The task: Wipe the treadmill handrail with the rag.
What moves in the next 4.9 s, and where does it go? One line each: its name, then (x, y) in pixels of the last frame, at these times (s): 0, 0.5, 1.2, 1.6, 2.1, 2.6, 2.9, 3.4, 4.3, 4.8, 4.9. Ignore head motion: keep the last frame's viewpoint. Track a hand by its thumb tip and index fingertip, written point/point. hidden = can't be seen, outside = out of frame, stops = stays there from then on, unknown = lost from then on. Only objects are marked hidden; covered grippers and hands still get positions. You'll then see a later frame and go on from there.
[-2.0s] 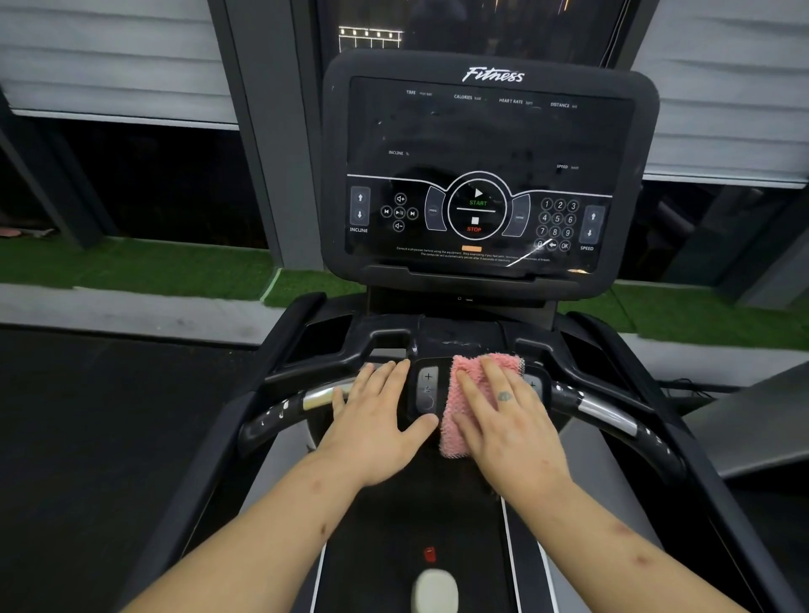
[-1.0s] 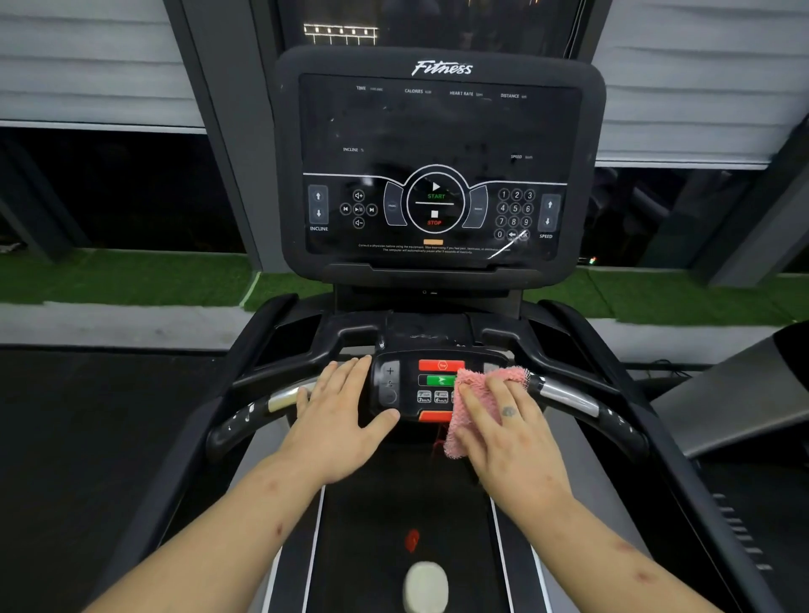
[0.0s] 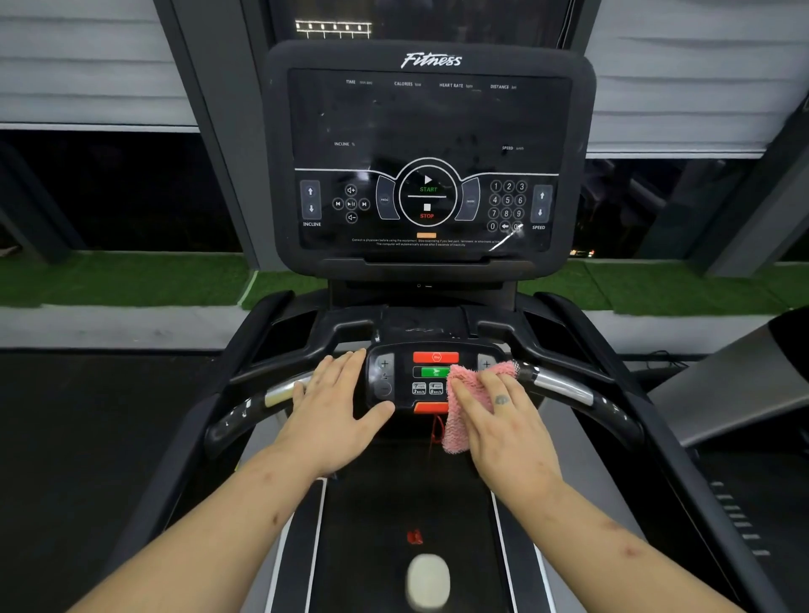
pink rag: (474, 402) (452, 409) (435, 417) (417, 419) (412, 422) (426, 413) (426, 412) (384, 417) (478, 384) (495, 380) (493, 380)
left hand: (388, 397)/(358, 342) (388, 398)/(358, 343) (388, 399)/(356, 342) (388, 399)/(357, 343) (388, 399)/(357, 343) (388, 400)/(357, 343) (388, 403)/(357, 343) (361, 427)/(356, 345) (440, 385)/(427, 315) (492, 390)/(483, 327) (499, 391)/(488, 328)
right hand: (471, 427)/(465, 380) (464, 435)/(452, 395) (455, 429)/(439, 398) (436, 432)/(419, 406) (425, 427)/(410, 406) (442, 411)/(433, 387) (446, 423)/(430, 387) (398, 427)/(384, 396) (500, 366)/(496, 344) (515, 359)/(499, 347) (507, 381)/(503, 345)

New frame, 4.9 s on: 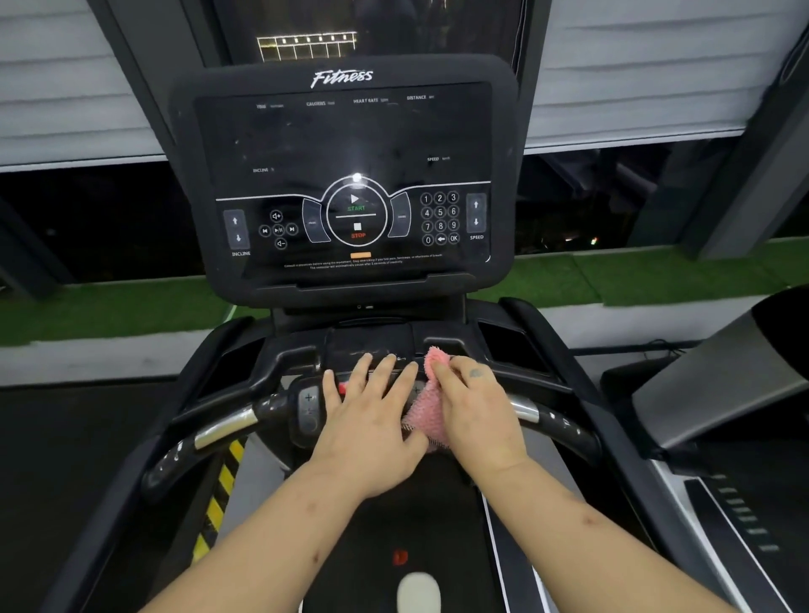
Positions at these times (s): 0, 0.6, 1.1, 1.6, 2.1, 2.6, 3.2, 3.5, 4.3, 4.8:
pink rag: (430, 403) (482, 407) (443, 403) (471, 407) (458, 406) (452, 406) (447, 401) (470, 412) (449, 407) (448, 406)
left hand: (421, 421)/(411, 353) (440, 408)/(418, 351) (440, 410)/(420, 350) (443, 408)/(420, 352) (441, 408)/(420, 351) (435, 402)/(419, 352) (443, 399)/(423, 349) (448, 401)/(427, 350) (436, 396)/(429, 349) (435, 396)/(428, 350)
right hand: (445, 403)/(439, 366) (504, 419)/(495, 370) (438, 414)/(438, 354) (486, 405)/(479, 371) (466, 403)/(460, 366) (460, 404)/(452, 369) (455, 406)/(447, 368) (488, 409)/(477, 372) (464, 423)/(452, 364) (453, 415)/(451, 364)

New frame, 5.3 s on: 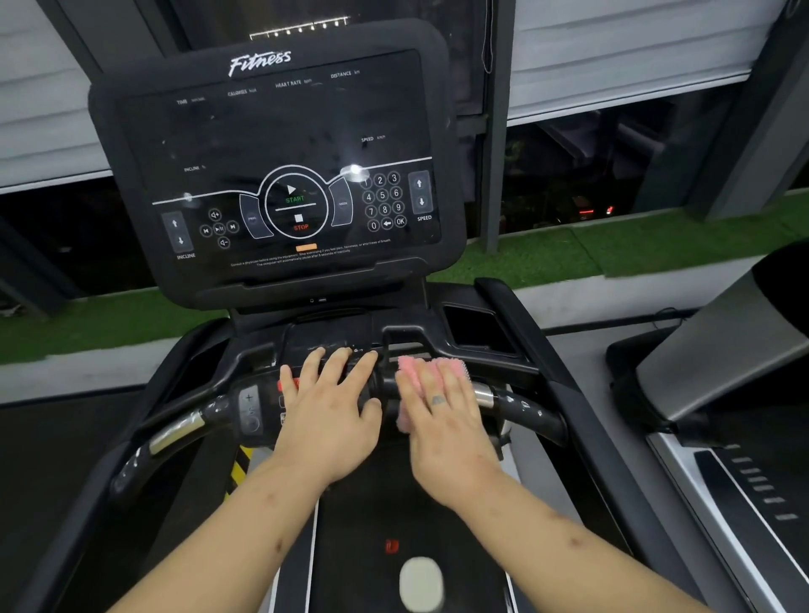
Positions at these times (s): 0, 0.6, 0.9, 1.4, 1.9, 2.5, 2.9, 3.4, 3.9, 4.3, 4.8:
pink rag: (427, 384) (391, 384) (390, 386) (411, 391) (388, 373) (421, 389) (443, 399) (465, 402) (486, 409) (475, 407) (482, 407)
left hand: (372, 389)/(367, 339) (364, 396)/(367, 343) (365, 390)/(366, 341) (365, 390)/(366, 341) (369, 392)/(366, 342) (391, 387)/(398, 344) (403, 393)/(402, 357) (408, 397)/(405, 356) stops
right hand: (418, 419)/(407, 369) (394, 408)/(392, 351) (396, 409)/(394, 361) (414, 376)/(400, 353) (395, 373)/(390, 346) (390, 390)/(390, 348) (457, 400)/(445, 359) (472, 398)/(467, 367) (504, 407)/(488, 373) (483, 402)/(473, 371) (496, 399)/(482, 371)

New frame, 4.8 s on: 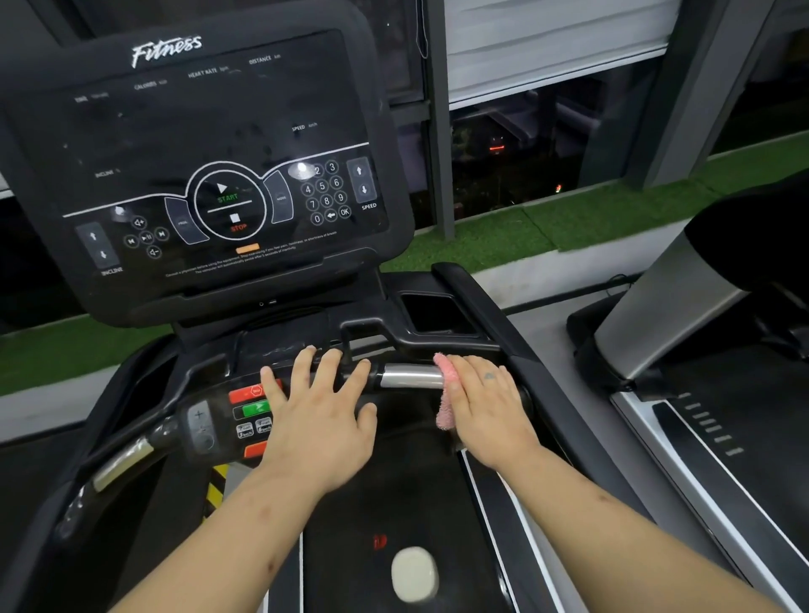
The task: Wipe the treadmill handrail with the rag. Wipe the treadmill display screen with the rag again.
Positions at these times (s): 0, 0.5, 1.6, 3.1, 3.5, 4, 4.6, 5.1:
pink rag: (446, 391) (409, 367) (452, 385) (470, 393) (434, 386) (443, 343) (439, 341) (454, 347)
left hand: (370, 393)/(361, 349) (372, 397)/(363, 350) (371, 398)/(362, 351) (372, 399)/(360, 348) (374, 397)/(362, 349) (416, 342)/(419, 338) (422, 294)/(419, 314) (386, 342)/(427, 340)
right hand: (458, 380)/(443, 355) (420, 385)/(413, 352) (459, 378)/(447, 361) (475, 375)/(464, 363) (433, 391)/(424, 355) (456, 292)/(417, 304) (459, 340)/(433, 308) (483, 317)/(465, 301)

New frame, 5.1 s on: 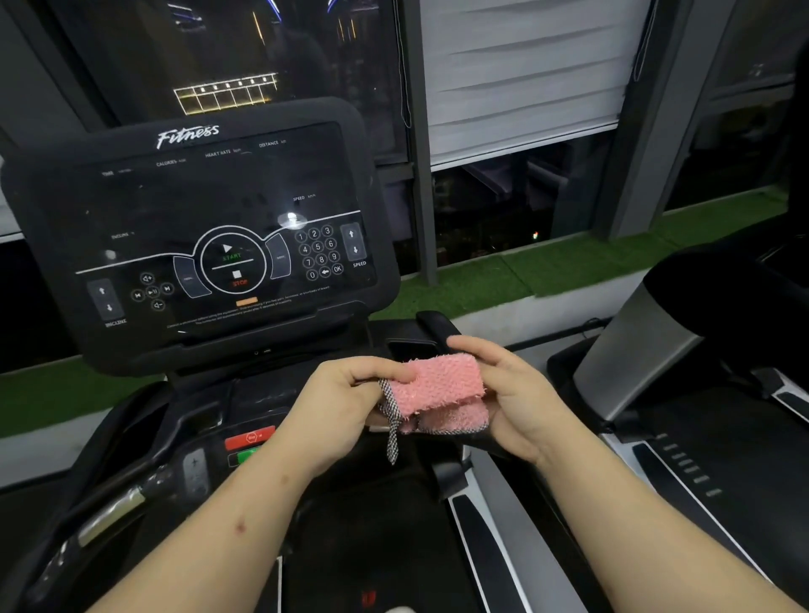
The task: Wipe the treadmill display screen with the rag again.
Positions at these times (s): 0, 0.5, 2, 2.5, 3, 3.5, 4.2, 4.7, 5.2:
pink rag: (436, 394) (442, 418) (365, 407) (455, 421) (386, 411) (467, 424) (357, 408) (382, 409) (407, 409)
left hand: (375, 390)/(412, 388) (404, 406)/(416, 399) (325, 423)/(319, 388) (327, 426)/(319, 387) (330, 427)/(319, 390) (329, 428)/(319, 388) (313, 433)/(311, 380) (295, 423)/(282, 384) (298, 423)/(285, 387)
right hand: (461, 367)/(445, 352) (449, 410)/(437, 396) (382, 440)/(363, 397) (464, 447)/(445, 408) (392, 432)/(385, 398) (476, 433)/(460, 412) (373, 431)/(354, 401) (343, 437)/(330, 393) (423, 426)/(404, 401)

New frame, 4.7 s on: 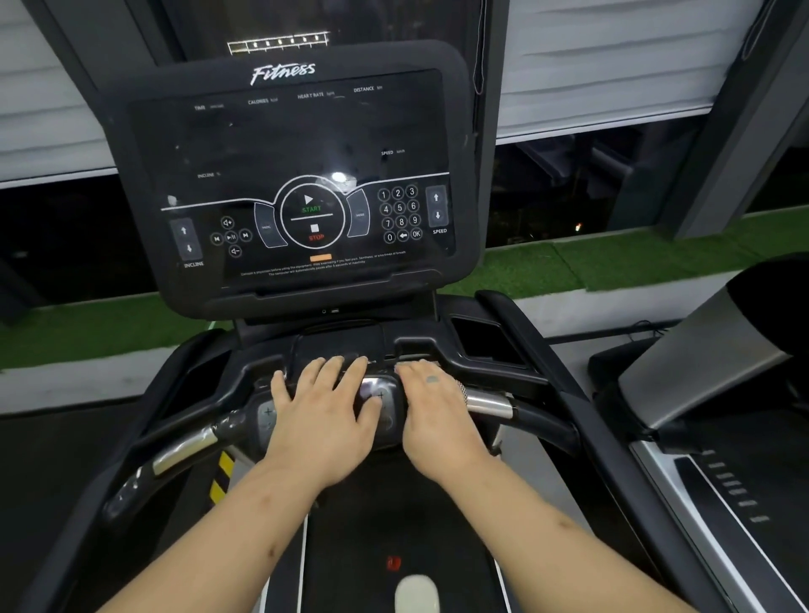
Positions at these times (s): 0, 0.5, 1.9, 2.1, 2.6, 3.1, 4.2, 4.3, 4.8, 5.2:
pink rag: (454, 385) (478, 389) (402, 360) (345, 363) (245, 386) (352, 363) (273, 377) (264, 379) (291, 381) (280, 377)
left hand: (372, 388)/(358, 346) (375, 388)/(361, 349) (326, 380)/(321, 336) (276, 385)/(272, 344) (226, 402)/(236, 363) (242, 409)/(243, 371) (177, 438)/(185, 403) (180, 442)/(185, 404) (173, 469)/(159, 429) (146, 484)/(133, 442)
right hand: (413, 408)/(401, 362) (495, 409)/(476, 380) (417, 348)/(401, 340) (355, 366)/(344, 350) (258, 409)/(245, 378) (359, 371)/(352, 359) (267, 378)/(281, 375) (261, 381)/(271, 377) (284, 372)/(291, 368) (275, 375)/(284, 371)

